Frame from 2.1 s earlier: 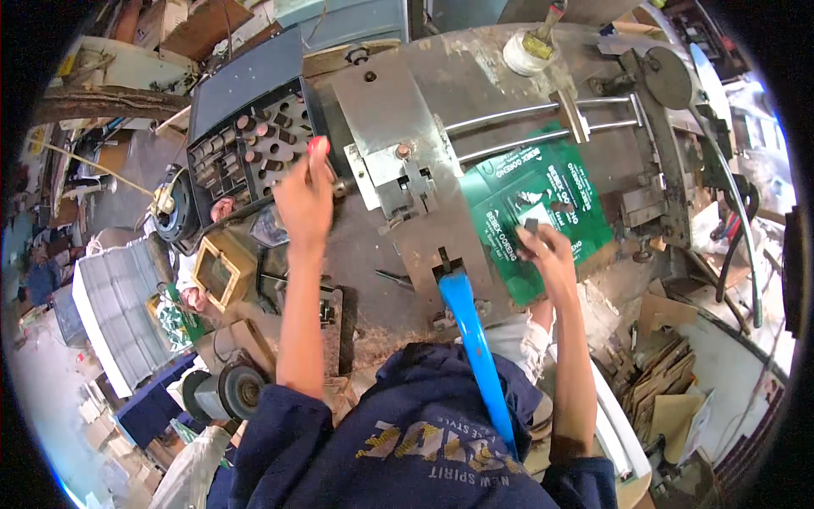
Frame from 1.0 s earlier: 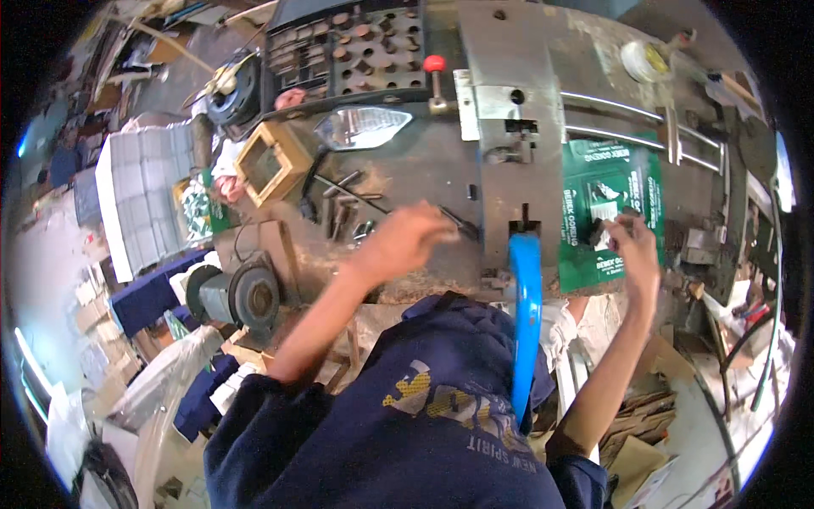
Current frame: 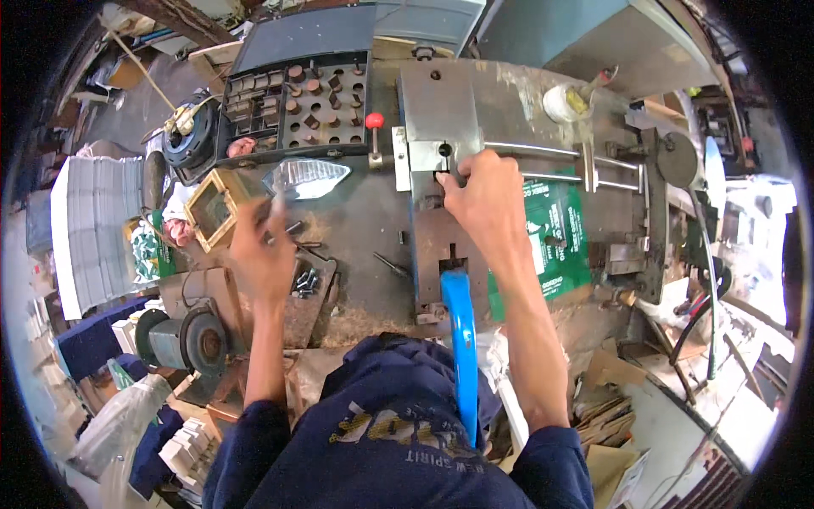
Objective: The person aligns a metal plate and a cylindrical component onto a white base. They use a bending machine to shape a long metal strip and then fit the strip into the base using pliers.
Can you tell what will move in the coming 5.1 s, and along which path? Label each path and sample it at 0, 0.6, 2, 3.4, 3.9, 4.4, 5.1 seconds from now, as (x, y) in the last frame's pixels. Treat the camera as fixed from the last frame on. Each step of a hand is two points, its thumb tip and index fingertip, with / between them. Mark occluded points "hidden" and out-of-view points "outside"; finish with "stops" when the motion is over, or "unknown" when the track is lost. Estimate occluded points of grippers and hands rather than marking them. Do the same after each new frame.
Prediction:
long metal strip with a curved notch: (309, 251) (309, 251) (309, 251) (455, 153) stops
small lever with red ball knob: (374, 121) hidden (381, 209) stops
cylindrical steel die pin: (276, 207) (466, 141) (446, 146) stops
left hand: (278, 206)/(272, 199) (459, 147)/(448, 141) (373, 217)/(377, 211) (413, 146)/(432, 141) (418, 154)/(437, 148) (423, 153)/(436, 148) (425, 153)/(437, 149)
right hand: (442, 173)/(465, 167) (511, 270)/(522, 264) (495, 309)/(496, 302) (451, 426)/(470, 419) (453, 406)/(458, 413) (443, 408)/(453, 409) (442, 407)/(454, 406)

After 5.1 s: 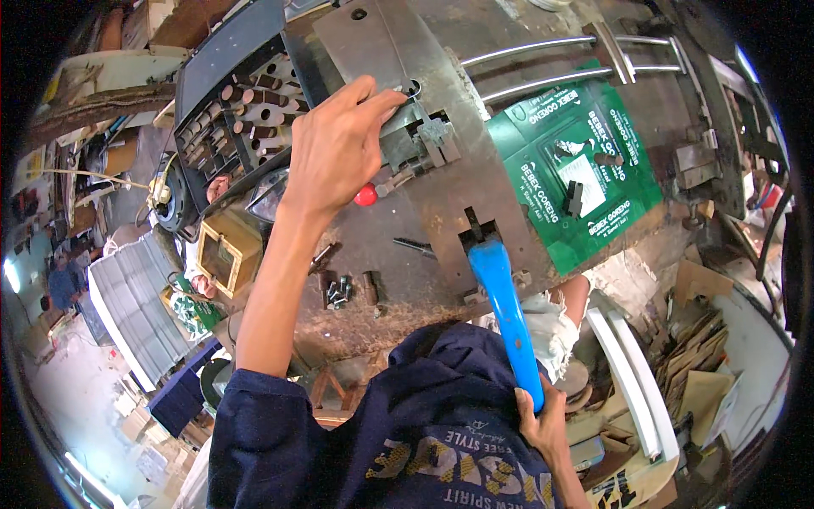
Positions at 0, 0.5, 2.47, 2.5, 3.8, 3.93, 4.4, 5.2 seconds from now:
long metal strip with a curved notch: (410, 95) (410, 94) (413, 96) (415, 98) (559, 250) (590, 304) (646, 401) (635, 455)
blue bending machine lever: (510, 323) (508, 321) (505, 314) (505, 318) (542, 423) stops
left hand: (386, 112)/(399, 100) (388, 115)/(401, 101) (402, 123)/(397, 107) (401, 123)/(396, 107) (539, 371)/(574, 260) (565, 413)/(606, 319) (600, 456)/(645, 428) (603, 481)/(615, 469)
right hand: (513, 392)/(529, 385) (509, 394)/(521, 393) (513, 383)/(520, 379) (512, 384)/(519, 381) (560, 376)/(561, 367) (557, 404)/(564, 396) (522, 479)/(557, 468) (539, 476)/(569, 477)

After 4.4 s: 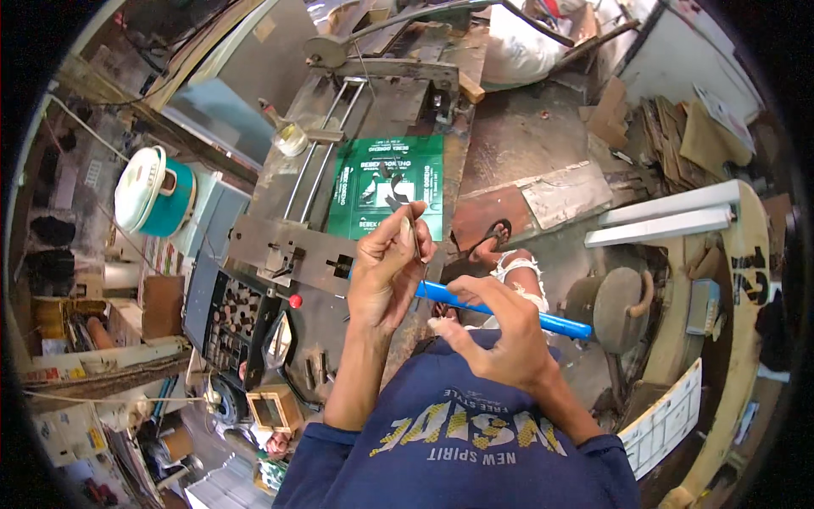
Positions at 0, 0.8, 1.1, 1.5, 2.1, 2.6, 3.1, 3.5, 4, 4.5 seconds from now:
long metal strip with a curved notch: (407, 201) (600, 223) (654, 340) (636, 428) (640, 435) (648, 440) (649, 440) (649, 440) (645, 426) (634, 476)
left hand: (407, 243)/(412, 203) (608, 266)/(605, 248) (640, 355)/(646, 335) (625, 433)/(629, 430) (639, 426)/(641, 426) (644, 428)/(650, 433) (642, 431)/(652, 433) (645, 429)/(653, 433) (647, 424)/(649, 425) (631, 480)/(633, 474)
right hand: (444, 322)/(455, 290) (555, 335)/(588, 306) (634, 417)/(646, 409) (636, 487)/(643, 483) (636, 493)/(638, 491) (642, 454)/(650, 450) (644, 457)/(650, 451) (644, 457)/(651, 451) outside outside

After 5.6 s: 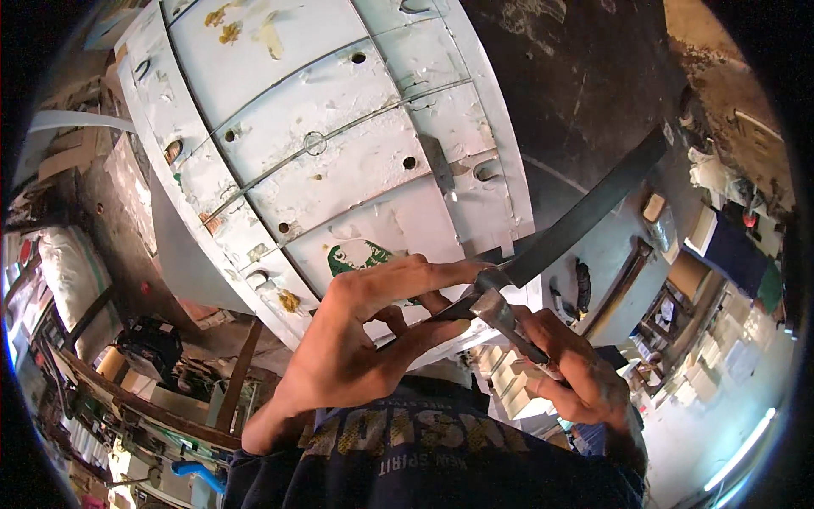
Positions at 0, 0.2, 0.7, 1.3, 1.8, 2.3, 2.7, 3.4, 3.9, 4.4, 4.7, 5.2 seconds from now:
long metal strip with a curved notch: (493, 279) (482, 282) (490, 273) (335, 163) (313, 144) (322, 146) (326, 145) (321, 150) (320, 147) (321, 147) (307, 148) outside
red-handled pliers: (511, 327) (506, 331) (508, 320) (618, 228) hidden hidden hidden hidden hidden hidden hidden hidden
left hand: (451, 333)/(475, 272) (438, 338)/(457, 279) (451, 319)/(462, 266) (280, 215)/(289, 187) (264, 203)/(270, 166) (270, 207)/(276, 170) (272, 216)/(276, 172) (272, 215)/(274, 176) (265, 214)/(270, 176) (274, 218)/(273, 176) (265, 220)/(265, 190) outside/(236, 499)
right hand: (541, 384)/(513, 304) (534, 376)/(506, 322) (520, 361)/(503, 322) (612, 265)/(631, 231) (449, 123)/(424, 90) (457, 107)/(421, 92) (460, 107)/(428, 88) (455, 116)/(422, 93) (403, 126)/(363, 114) (406, 130)/(368, 115) (406, 130)/(370, 114) outside

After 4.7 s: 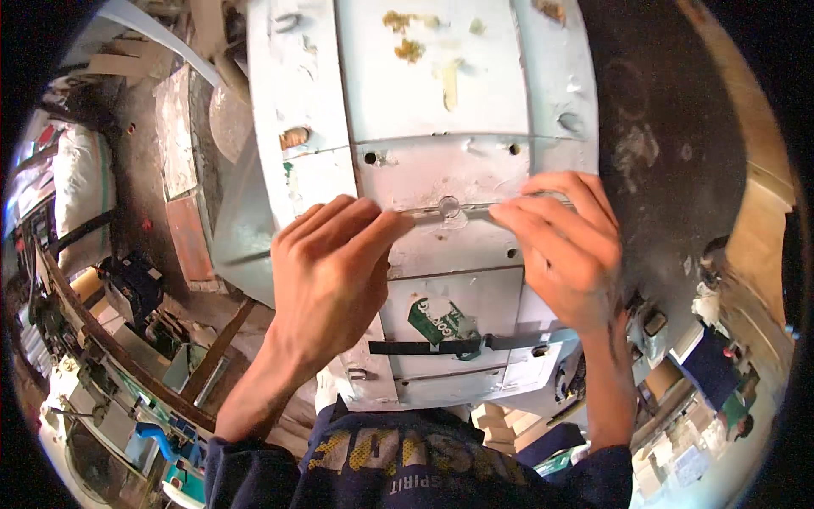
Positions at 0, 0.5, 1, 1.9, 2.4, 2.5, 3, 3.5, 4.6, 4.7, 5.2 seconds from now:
long metal strip with a curved notch: (448, 206) outside (130, 478) (184, 461) (186, 458) (185, 458) (187, 461) (155, 484) (409, 347) (414, 341) (417, 280)
blue bending machine lever: (155, 436) (155, 436) (155, 436) (173, 432) (180, 409) (181, 407) (180, 421) (173, 425) hidden hidden hidden
left hand: (377, 249)/(394, 225) outside/(282, 508) (154, 485)/(142, 479) (196, 466)/(189, 463) (198, 462)/(190, 459) (198, 462)/(191, 459) (194, 463)/(191, 460) (161, 495)/(155, 476) (373, 361)/(384, 353) (375, 345)/(387, 336) (357, 309)/(365, 304)
right hand: (529, 227)/(513, 205) outside (146, 480)/(140, 483) (165, 444)/(164, 430) (170, 425)/(171, 406) (171, 425)/(170, 406) (168, 435)/(166, 412) (177, 435)/(163, 412) (465, 344)/(461, 345) (469, 329)/(463, 334) unknown

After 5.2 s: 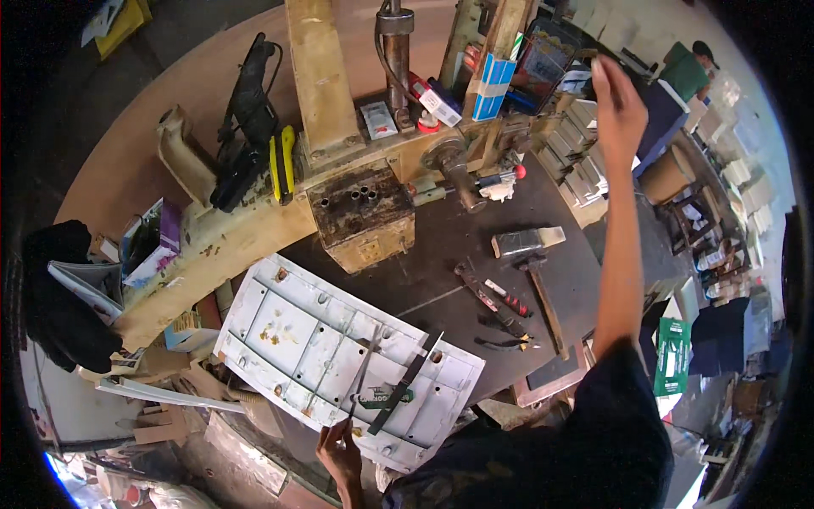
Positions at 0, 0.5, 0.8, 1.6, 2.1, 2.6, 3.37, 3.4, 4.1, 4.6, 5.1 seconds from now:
long metal strip with a curved notch: (355, 396) (355, 405) (356, 409) (358, 425) (356, 424) (352, 423) (354, 427) stops
left hand: (348, 425)/(346, 420) (350, 436)/(348, 432) (352, 440)/(351, 434) (354, 450)/(353, 444) (351, 452)/(350, 448) (350, 456)/(346, 450) stops
right hand: (597, 69)/(598, 63) (575, 47)/(571, 33) (581, 43)/(573, 33) (586, 45)/(578, 35) (576, 51)/(575, 35) (570, 54)/(575, 33) (576, 54)/(573, 36) (574, 54)/(571, 37) (578, 45)/(576, 33) (575, 44)/(573, 35) (584, 44)/(579, 35)

